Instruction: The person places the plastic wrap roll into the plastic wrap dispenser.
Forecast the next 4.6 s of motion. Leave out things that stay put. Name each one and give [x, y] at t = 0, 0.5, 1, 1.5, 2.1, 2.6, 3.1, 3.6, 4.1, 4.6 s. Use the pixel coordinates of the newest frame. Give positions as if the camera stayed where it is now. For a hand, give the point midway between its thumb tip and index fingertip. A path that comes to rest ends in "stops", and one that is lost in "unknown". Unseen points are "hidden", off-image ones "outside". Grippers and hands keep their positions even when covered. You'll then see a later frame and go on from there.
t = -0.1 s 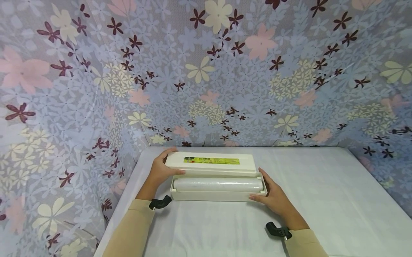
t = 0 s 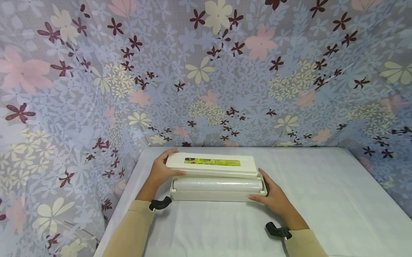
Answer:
white dispenser lid with green label: [212, 163] [217, 168] [216, 173] [218, 175] [218, 176] stops
left hand: [187, 159] [190, 163] [188, 168] [190, 171] [191, 172] [191, 173] [192, 173] [192, 173] [191, 174] [192, 177]

